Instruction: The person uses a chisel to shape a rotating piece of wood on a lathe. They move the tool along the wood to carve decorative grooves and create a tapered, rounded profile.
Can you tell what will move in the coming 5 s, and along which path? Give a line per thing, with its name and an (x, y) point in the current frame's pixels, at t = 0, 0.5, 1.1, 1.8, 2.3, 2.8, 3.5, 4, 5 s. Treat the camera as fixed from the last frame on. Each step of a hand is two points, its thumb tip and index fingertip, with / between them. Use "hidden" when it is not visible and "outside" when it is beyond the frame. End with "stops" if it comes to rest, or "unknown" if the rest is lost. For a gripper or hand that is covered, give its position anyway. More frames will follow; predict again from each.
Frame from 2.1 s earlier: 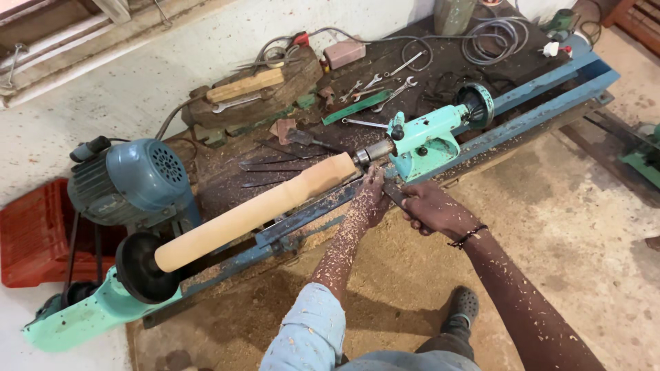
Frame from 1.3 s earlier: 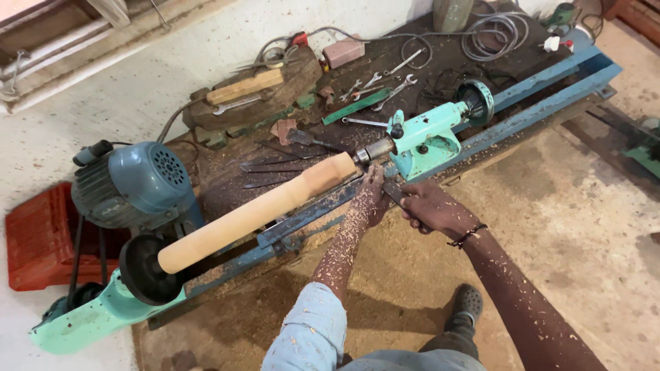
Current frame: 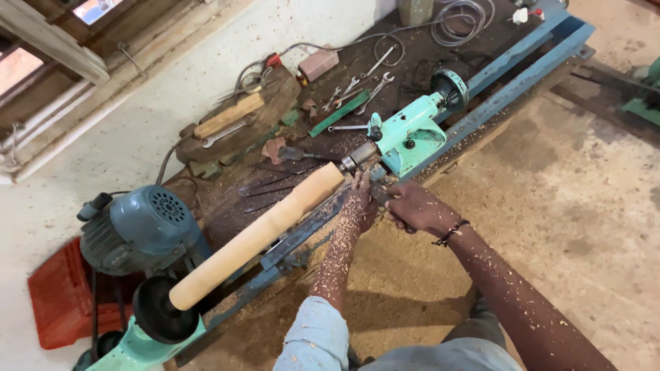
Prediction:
long flat steel chisel: (386, 199) (386, 200) (395, 220) (391, 245) (390, 251) (387, 247) (387, 235) (384, 232) (375, 245)
left hand: (373, 199)/(365, 171) (373, 201)/(365, 173) (384, 221)/(367, 194) (377, 244)/(365, 207) (372, 245)/(361, 206) (370, 239)/(354, 198) (370, 234)/(348, 199) (368, 240)/(342, 206) (364, 242)/(341, 200)
right hand: (389, 204)/(385, 211) (390, 205)/(388, 213) (408, 237)/(398, 222) (410, 282)/(404, 246) (407, 283)/(405, 254) (403, 275)/(402, 248) (411, 261)/(404, 236) (410, 254)/(400, 231) (391, 276)/(390, 249)

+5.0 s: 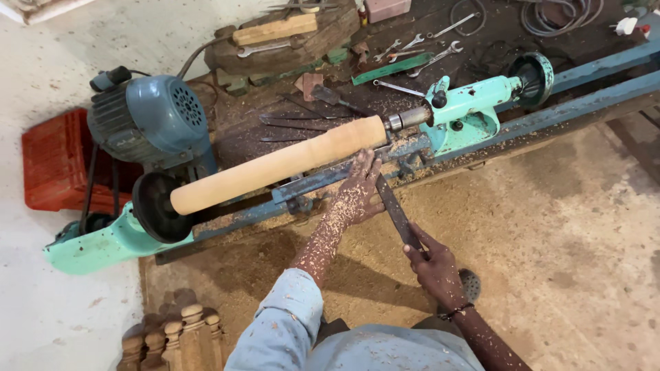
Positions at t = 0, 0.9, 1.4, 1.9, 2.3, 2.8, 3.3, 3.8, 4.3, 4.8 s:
long flat steel chisel: (397, 214) (385, 214) (404, 201) (417, 185) (412, 192) (404, 199) (395, 212) (401, 203) (408, 188) (409, 193)
right hand: (406, 249)/(412, 223) (387, 253)/(398, 224) (423, 234)/(421, 208) (443, 207)/(434, 183) (434, 218)/(426, 193) (420, 232)/(419, 208) (400, 246)/(408, 220) (412, 239)/(415, 214) (436, 217)/(430, 193) (431, 222)/(426, 198)

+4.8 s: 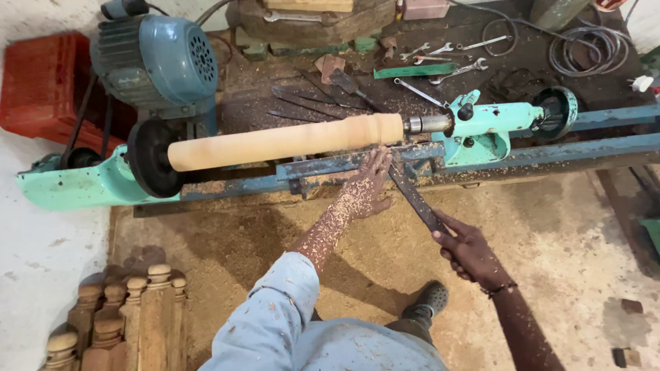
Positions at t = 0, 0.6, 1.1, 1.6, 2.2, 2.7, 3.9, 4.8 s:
long flat steel chisel: (417, 202) (401, 214) (395, 217) (415, 205) (422, 193) (411, 198) (396, 207) (415, 193)
left hand: (389, 201)/(387, 153) (391, 203)/(387, 156) (384, 201)/(385, 156) (384, 204)/(385, 157) (382, 202)/(379, 155) (378, 202)/(377, 158) stops
right hand: (434, 236)/(433, 211) (407, 251)/(414, 227) (396, 253)/(406, 228) (430, 239)/(432, 215) (442, 216)/(439, 195) (433, 230)/(430, 207) (407, 244)/(409, 220) (438, 221)/(433, 200)

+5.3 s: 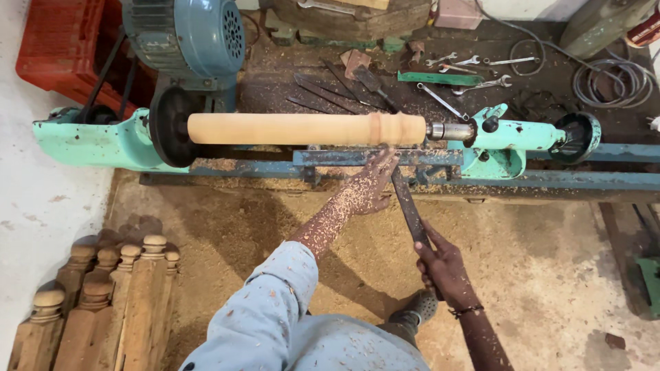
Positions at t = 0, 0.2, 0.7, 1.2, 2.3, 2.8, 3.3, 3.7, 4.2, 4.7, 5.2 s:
long flat steel chisel: (408, 207) (400, 210) (399, 207) (418, 200) (423, 195) (418, 194) (426, 183) (418, 193) (406, 198) (421, 184) (411, 197)
right hand: (416, 246)/(422, 220) (401, 249)/(410, 223) (400, 245)/(412, 220) (433, 234)/(435, 210) (438, 224)/(440, 204) (434, 226)/(436, 205) (449, 210)/(444, 189) (437, 223)/(434, 204) (417, 232)/(420, 214) (444, 211)/(439, 189) (425, 229)/(426, 209)

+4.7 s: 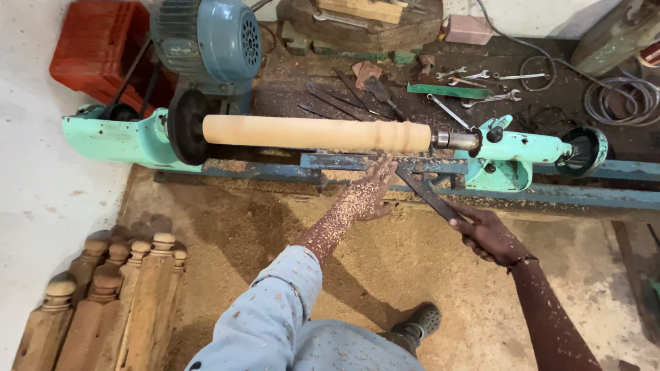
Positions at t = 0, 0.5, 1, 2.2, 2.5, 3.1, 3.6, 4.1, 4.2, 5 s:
long flat steel chisel: (428, 195) (417, 208) (397, 215) (425, 195) (420, 202) (402, 215) (383, 221) (406, 211) (409, 209) (423, 197)
right hand: (450, 222)/(446, 201) (430, 240)/(433, 220) (396, 250)/(406, 229) (448, 223)/(444, 201) (439, 234)/(438, 213) (404, 252)/(413, 228) (376, 255)/(391, 231) (411, 247)/(417, 222) (417, 244)/(421, 221) (438, 224)/(439, 202)

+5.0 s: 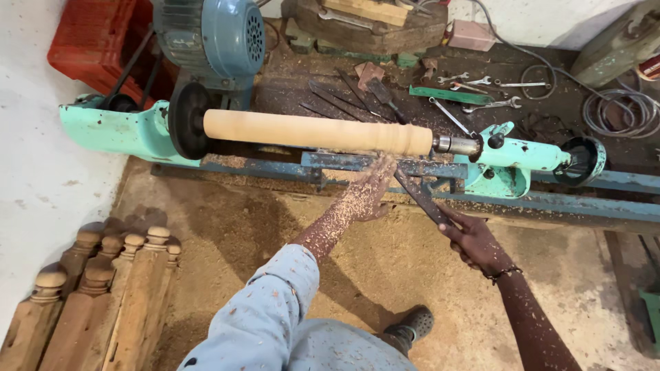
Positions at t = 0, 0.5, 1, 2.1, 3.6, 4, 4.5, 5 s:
long flat steel chisel: (424, 200) (418, 208) (396, 213) (414, 220) (394, 225) stops
left hand: (387, 204)/(392, 162) (385, 208)/(393, 166) (385, 212)/(391, 167) (392, 212)/(397, 167) (390, 214)/(406, 171) (384, 213)/(407, 173) (394, 214)/(410, 171) (396, 213)/(412, 170)
right hand: (438, 227)/(439, 206) (430, 238)/(431, 215) (396, 250)/(406, 228) (420, 255)/(427, 224) (381, 259)/(400, 236) stops

